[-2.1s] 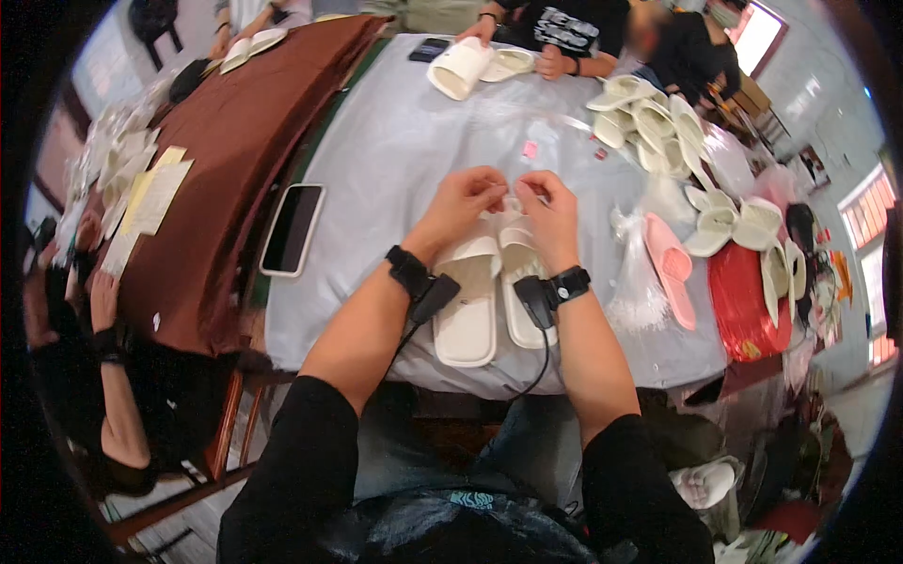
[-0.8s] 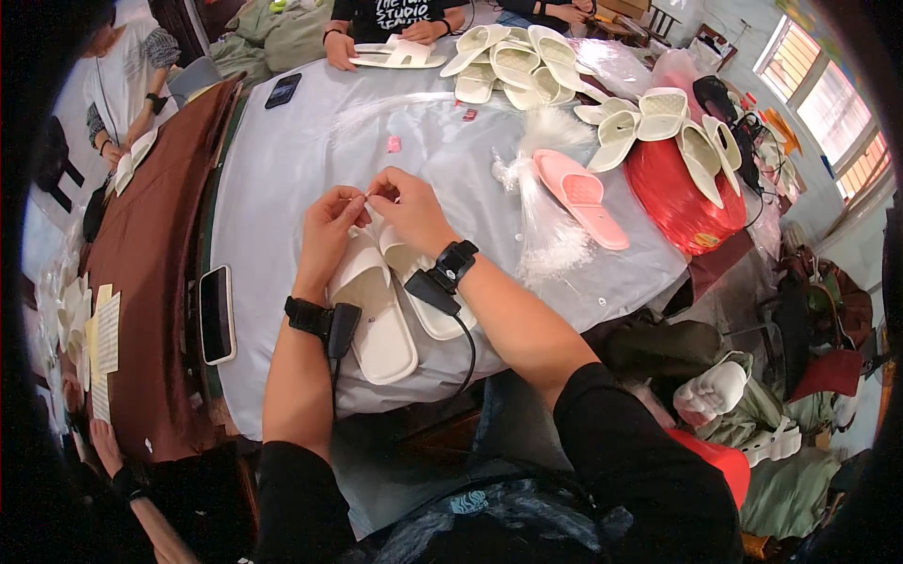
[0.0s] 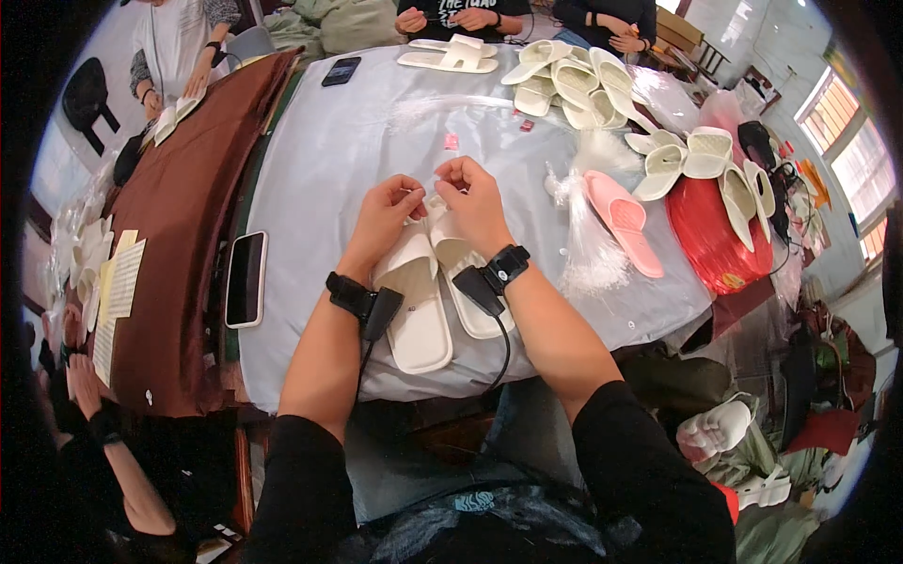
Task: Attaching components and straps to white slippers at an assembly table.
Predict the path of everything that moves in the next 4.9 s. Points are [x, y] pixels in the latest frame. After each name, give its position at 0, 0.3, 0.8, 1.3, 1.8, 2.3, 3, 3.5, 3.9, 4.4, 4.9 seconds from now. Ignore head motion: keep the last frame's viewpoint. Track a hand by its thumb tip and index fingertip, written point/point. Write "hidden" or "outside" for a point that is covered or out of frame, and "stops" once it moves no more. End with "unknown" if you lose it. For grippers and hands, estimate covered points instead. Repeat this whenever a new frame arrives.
pair of white slippers: [436, 282] [436, 282] [436, 282] [436, 282] [422, 270] [454, 237] [713, 138] [727, 171] [711, 168] hidden hidden
thin plastic loop fastener: [429, 192] [424, 193] [448, 195] [441, 189] hidden hidden hidden hidden hidden hidden hidden
left hand: [422, 191]/[424, 196] [424, 193]/[424, 194] [432, 197]/[433, 201] [420, 177]/[425, 183] [382, 161]/[390, 163] [375, 154]/[388, 157] [376, 179]/[386, 187] [382, 178]/[390, 185] [400, 180]/[405, 186] [409, 190]/[398, 167] [422, 196]/[417, 172]
right hand: [442, 183]/[443, 171] [431, 191]/[431, 188] [467, 167]/[465, 169] [461, 181]/[463, 174] [437, 302]/[415, 272] [452, 249]/[468, 223] [745, 153]/[745, 136] [737, 181]/[737, 166] [680, 195]/[670, 167] [437, 179]/[422, 143] [426, 193]/[436, 161]

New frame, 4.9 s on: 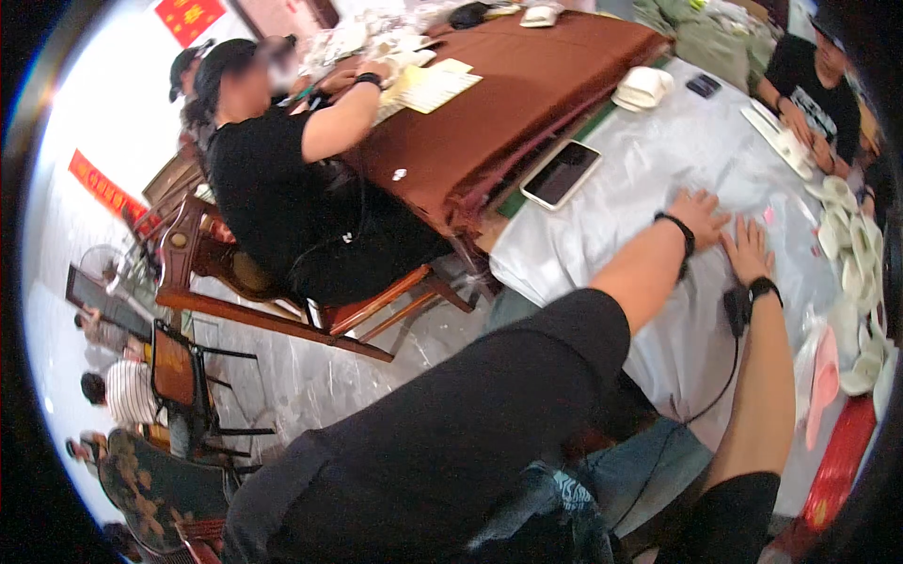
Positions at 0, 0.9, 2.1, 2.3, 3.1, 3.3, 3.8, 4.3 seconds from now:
left hand: [725, 239]/[731, 218] [708, 241]/[718, 217] [701, 237]/[710, 210] [694, 232]/[717, 209] [667, 217]/[686, 194] [633, 183]/[638, 146] [574, 178]/[565, 142] [605, 165]/[580, 112]
right hand: [726, 240]/[745, 222] [711, 254]/[739, 221] [707, 250]/[732, 216] [719, 239]/[745, 202] unknown

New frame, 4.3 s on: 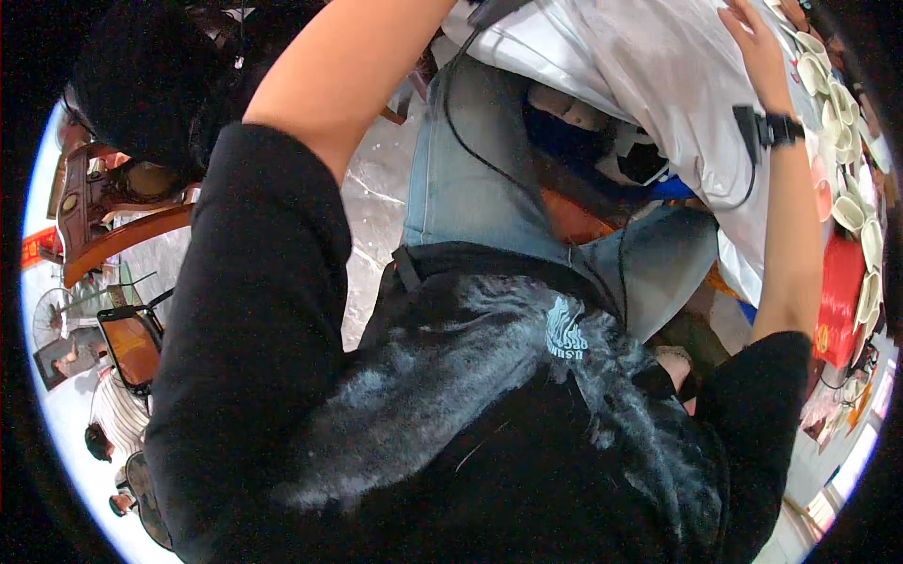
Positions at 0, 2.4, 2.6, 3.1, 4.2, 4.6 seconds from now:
left hand: outside [594, 181]/[616, 168] [581, 187]/[603, 177] [564, 191]/[583, 180] [597, 171]/[600, 167] outside
right hand: [725, 15]/outside [610, 77]/[615, 64] [625, 106]/[631, 94] [584, 126]/[590, 111] [607, 200]/[612, 186] [736, 104]/[722, 79]

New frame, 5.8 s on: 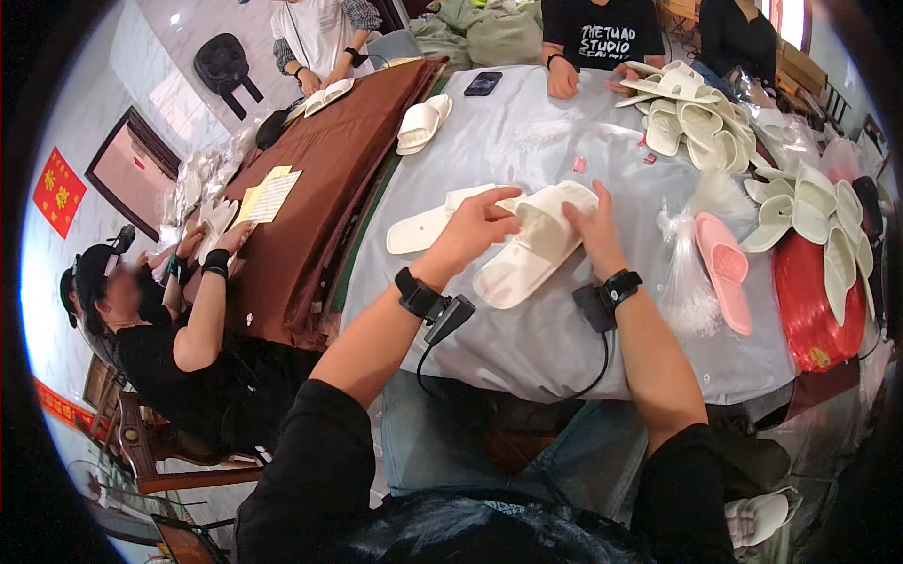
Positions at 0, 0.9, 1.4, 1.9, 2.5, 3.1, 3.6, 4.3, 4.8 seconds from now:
white slide slipper: [440, 221] [444, 222] [447, 220] [469, 247] [465, 242] [464, 247] [466, 262] stops
white slide slipper: [535, 244] [507, 258] [503, 256] [533, 265] [530, 266] [530, 266] [539, 260] [530, 268] [530, 268]
left hand: [517, 224]/[519, 197] [512, 272]/[529, 233] [493, 261]/[491, 198] [514, 282]/[529, 238] [509, 261]/[513, 237] [496, 301]/[499, 265] [484, 301]/[472, 269] [484, 308]/[474, 279] [477, 303]/[469, 275]
right hand: [569, 203]/[591, 179] [549, 213]/[552, 193] [541, 228]/[546, 199] [546, 247]/[547, 208] [539, 247]/[538, 212] [537, 248]/[534, 216] [548, 238]/[546, 206] [602, 258]/[598, 227] [700, 332]/[705, 321]

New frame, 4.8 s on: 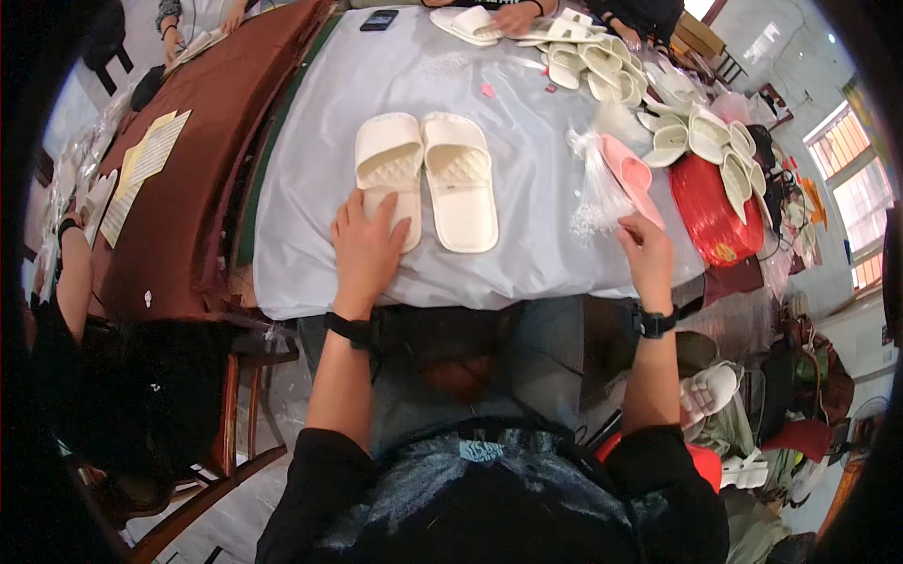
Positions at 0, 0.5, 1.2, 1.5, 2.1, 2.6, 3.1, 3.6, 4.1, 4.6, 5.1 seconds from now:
thin plastic loop fastener: hidden [615, 244] [532, 300] [492, 345] [452, 327] [457, 257] [456, 226] [458, 257] [450, 293] [448, 289] [456, 244]
left hand: [403, 224]/[393, 195] [412, 240]/[407, 213] [524, 301]/[534, 290] [501, 305]/[510, 292] [372, 286]/[376, 273] [403, 288]/[407, 278] [430, 269]/[433, 261] [443, 260]/[443, 253] [427, 264]/[431, 256] [431, 271]/[439, 263] [432, 230]/[441, 225]
right hand: [623, 231]/[625, 221] [615, 251]/[623, 255] [504, 383]/[517, 380] [490, 410]/[496, 405] [525, 365]/[525, 365] [501, 209]/[502, 226] [467, 201]/[476, 194] [489, 283]/[470, 256] [476, 314]/[481, 311] [476, 305]/[481, 304] [480, 253]/[485, 250]

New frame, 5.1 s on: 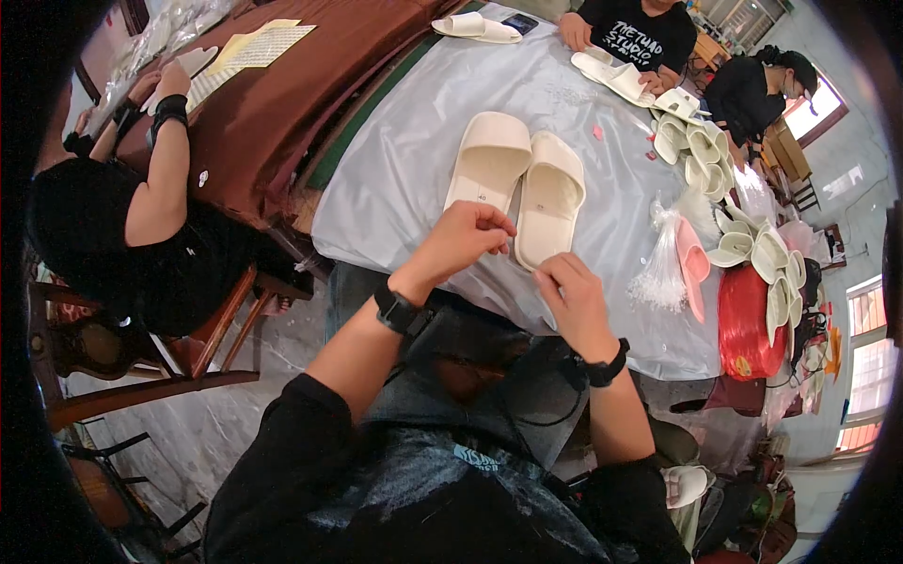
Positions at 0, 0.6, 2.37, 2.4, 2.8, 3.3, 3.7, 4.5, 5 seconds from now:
thin plastic loop fastener: [522, 259] [501, 159] [544, 167] [546, 165] [569, 116] [527, 123] [543, 121] [550, 135] [535, 131]
left hand: [505, 238]/[514, 237] [451, 118]/[440, 115] [552, 145]/[547, 144] [552, 145]/[546, 145] [548, 107]/[544, 107] [524, 119]/[526, 115] [532, 111]/[530, 105] [540, 141]/[540, 136] [525, 131]/[525, 129]
right hand: [541, 277]/[546, 276] [544, 196]/[550, 198] [530, 200]/[528, 192] [530, 200]/[527, 191] [595, 151]/[603, 136] [534, 128]/[533, 133] [561, 129]/[560, 129] [567, 124]/[555, 116] [554, 127]/[549, 127]

